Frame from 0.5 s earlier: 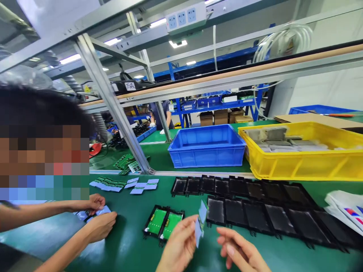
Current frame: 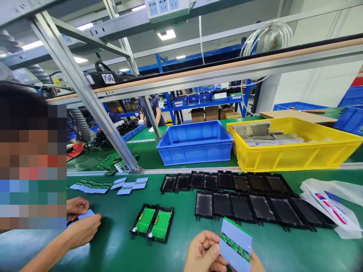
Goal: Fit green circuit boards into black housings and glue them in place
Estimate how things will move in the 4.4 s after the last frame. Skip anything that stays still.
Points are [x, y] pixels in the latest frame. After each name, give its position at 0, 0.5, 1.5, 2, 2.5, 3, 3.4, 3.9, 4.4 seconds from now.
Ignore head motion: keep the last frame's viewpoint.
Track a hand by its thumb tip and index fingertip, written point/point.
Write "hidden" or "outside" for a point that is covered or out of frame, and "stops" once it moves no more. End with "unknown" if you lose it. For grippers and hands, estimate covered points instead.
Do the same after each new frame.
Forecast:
green circuit board with pale blue backing: [235, 245] [255, 239] [202, 242] [199, 257] [201, 266] [202, 243] stops
black plastic housing: [204, 205] [204, 210] [202, 244] [197, 235] [197, 235] [200, 241] stops
left hand: [218, 242]/[220, 242] [209, 247]/[210, 215] [192, 266]/[193, 256] outside/[199, 250] outside/[203, 259] [195, 267]/[193, 249] [193, 262]/[195, 254] [193, 264]/[194, 265] [194, 266]/[197, 262]

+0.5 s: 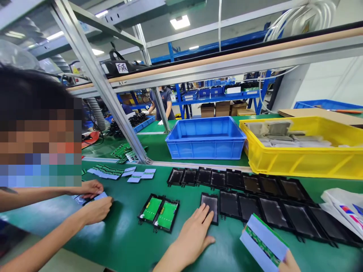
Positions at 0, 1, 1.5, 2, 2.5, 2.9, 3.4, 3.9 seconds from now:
green circuit board with pale blue backing: [263, 244] [206, 238] [203, 253] [205, 262] [206, 239] stops
black plastic housing: [209, 207] [206, 240] [202, 230] [202, 230] [204, 237] stops
left hand: [213, 243]/[216, 213] [195, 260]/[196, 250] [203, 270]/[203, 245] outside/[207, 255] [198, 261]/[197, 243] [197, 256]/[199, 248] [196, 258]/[197, 258] [197, 260]/[200, 256]
right hand: [251, 239]/[248, 226] [212, 221]/[210, 232] [213, 244]/[211, 239] [218, 268]/[212, 256] [215, 242]/[212, 237] [213, 240]/[209, 236] stops

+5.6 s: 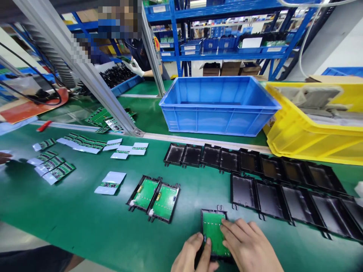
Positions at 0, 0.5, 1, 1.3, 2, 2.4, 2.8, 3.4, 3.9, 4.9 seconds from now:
green circuit board with pale blue backing: [215, 233] [214, 231] [214, 232] [215, 233] [218, 237] [217, 251] [218, 257] [216, 256] [216, 231] [193, 212]
black plastic housing: [215, 233] [214, 232] [214, 233] [215, 235] [218, 238] [217, 251] [218, 257] [216, 256] [216, 233] [193, 213]
black housing with glued green board: [145, 193] [145, 193] [145, 193] [145, 193] [145, 193] [145, 193] [145, 193] [145, 193] [145, 193] [153, 199]
black housing with glued green board: [164, 202] [164, 202] [164, 202] [164, 202] [164, 202] [164, 202] [164, 202] [164, 202] [164, 202] [171, 206]
right hand: [227, 239]/[218, 227] [227, 236]/[220, 226] [229, 230]/[220, 229] [232, 234]/[226, 209] [229, 234]/[226, 207] [222, 241]/[218, 224] [223, 244]/[221, 226] [221, 245]/[219, 230] [218, 230]/[219, 207] [191, 227]/[204, 192]

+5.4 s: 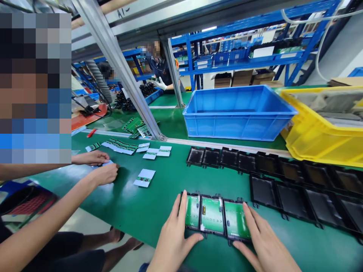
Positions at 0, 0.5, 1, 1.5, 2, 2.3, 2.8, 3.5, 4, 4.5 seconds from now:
green circuit board with pale blue backing: [237, 220] [245, 227] [241, 219] [240, 217] [239, 216] [238, 215] [238, 216] [239, 216] [238, 214] [241, 218]
black plastic housing: [237, 221] [245, 228] [241, 220] [240, 218] [239, 218] [239, 217] [239, 217] [239, 218] [238, 215] [241, 218]
black housing with glued green board: [191, 212] [196, 216] [194, 211] stops
black housing with glued green board: [212, 215] [219, 222] [214, 215] stops
left hand: [194, 231]/[184, 191] [200, 239]/[193, 191] [214, 243]/[209, 191] [245, 252]/[240, 234] [258, 243]/[248, 224] [248, 240]/[249, 226] unknown
right hand: [237, 236]/[245, 203] [256, 246]/[257, 211] [250, 233]/[253, 204] [252, 238]/[249, 211] [257, 236]/[242, 216] [262, 235]/[243, 219] unknown

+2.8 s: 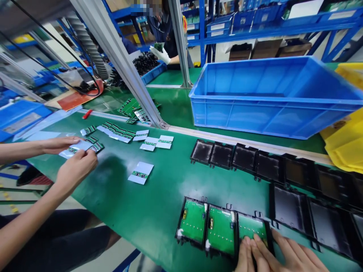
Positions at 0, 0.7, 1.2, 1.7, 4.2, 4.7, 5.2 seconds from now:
green circuit board with pale blue backing: [252, 235] [252, 235] [251, 232] [259, 246] [259, 246] [259, 246] [255, 242]
black plastic housing: [253, 237] [253, 237] [252, 234] [259, 247] [259, 247] [259, 247] [256, 244]

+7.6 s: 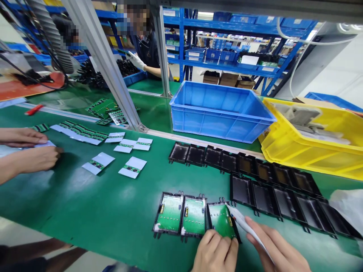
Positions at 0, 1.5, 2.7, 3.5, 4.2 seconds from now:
right hand: [254, 240]/[248, 220] [253, 248]/[246, 224] [256, 248]/[247, 222] [250, 239]/[242, 220] [254, 246]/[246, 223]

